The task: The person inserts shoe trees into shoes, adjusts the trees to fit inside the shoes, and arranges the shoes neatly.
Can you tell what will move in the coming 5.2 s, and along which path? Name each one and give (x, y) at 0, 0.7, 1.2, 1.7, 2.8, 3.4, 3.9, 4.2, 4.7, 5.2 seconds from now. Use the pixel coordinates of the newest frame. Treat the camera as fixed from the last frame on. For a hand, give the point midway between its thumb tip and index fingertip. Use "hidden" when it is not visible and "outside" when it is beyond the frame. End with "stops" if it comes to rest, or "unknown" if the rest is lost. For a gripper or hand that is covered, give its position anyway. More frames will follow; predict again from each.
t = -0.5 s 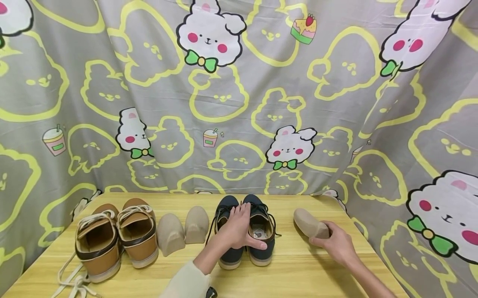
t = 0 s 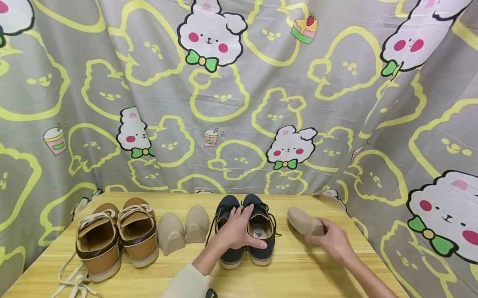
beige shoe tree: (304, 223) (294, 213) (290, 212) (283, 217) (273, 227) (269, 225) (266, 224) (264, 224) (262, 223) (260, 222)
right hand: (311, 231) (303, 220) (299, 218) (293, 222) (283, 231) (275, 229) (271, 228) (267, 230) (263, 233) (259, 228)

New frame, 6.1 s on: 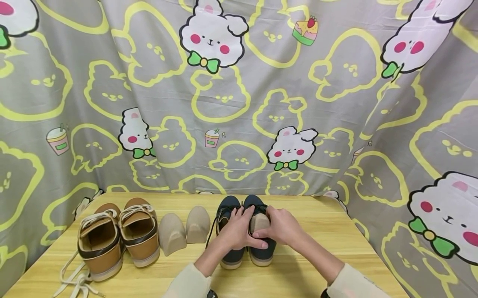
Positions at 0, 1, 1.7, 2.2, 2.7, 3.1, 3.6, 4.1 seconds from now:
right hand: (260, 230) (263, 219) (262, 219) (261, 221) (261, 221) (260, 219) stops

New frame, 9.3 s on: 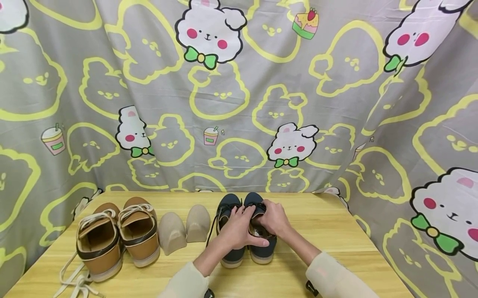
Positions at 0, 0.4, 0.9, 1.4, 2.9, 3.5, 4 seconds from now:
beige shoe tree: hidden hidden (258, 219) (258, 219) (260, 219) (287, 206) (311, 207)
navy blue shoe: (261, 232) (261, 232) (261, 232) (260, 231) (262, 232) (290, 218) (315, 217)
navy blue shoe: (232, 239) (232, 239) (230, 232) (231, 232) (236, 233) (265, 219) (291, 218)
left hand: (262, 224) (256, 219) (224, 213) (222, 222) (226, 225) (255, 212) (282, 211)
right hand: (257, 215) (257, 215) (262, 213) (270, 222) (272, 225) (301, 211) (324, 213)

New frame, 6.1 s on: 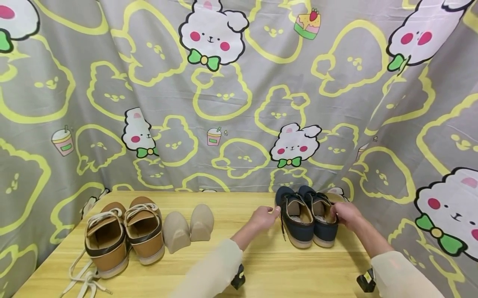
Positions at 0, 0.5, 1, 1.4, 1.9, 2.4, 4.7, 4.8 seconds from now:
brown shoe with cream laces: (107, 239) (107, 239) (107, 239) (107, 239) (107, 239) (107, 239) hidden (121, 210)
brown shoe with cream laces: (144, 230) (144, 230) (144, 230) (144, 230) (144, 230) (144, 230) (154, 216) (159, 211)
left hand: (277, 210) (240, 198) (181, 185) (130, 188) (99, 199) (95, 209) unknown
right hand: (332, 214) (319, 184) (272, 178) (234, 180) (185, 186) (160, 204) (161, 214) (167, 210)

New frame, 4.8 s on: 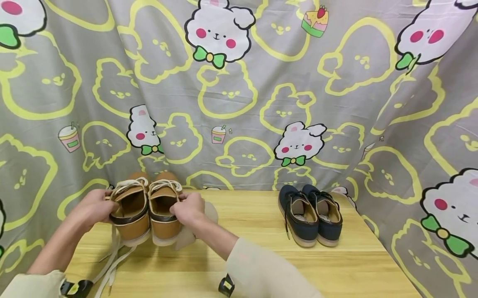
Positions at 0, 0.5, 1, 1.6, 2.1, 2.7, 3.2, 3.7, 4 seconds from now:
brown shoe with cream laces: (131, 209) (166, 187) (197, 184) (229, 198) (242, 209) (241, 224) (239, 224) stops
brown shoe with cream laces: (165, 209) (197, 189) (227, 188) (256, 201) (268, 214) (266, 228) (265, 227) (264, 224) (266, 222)
left hand: (115, 202) (152, 180) (181, 175) (211, 188) (226, 202) (227, 216) (225, 217) stops
right hand: (173, 207) (208, 188) (238, 187) (268, 201) (280, 214) (280, 226) (276, 222) (276, 217) (278, 214)

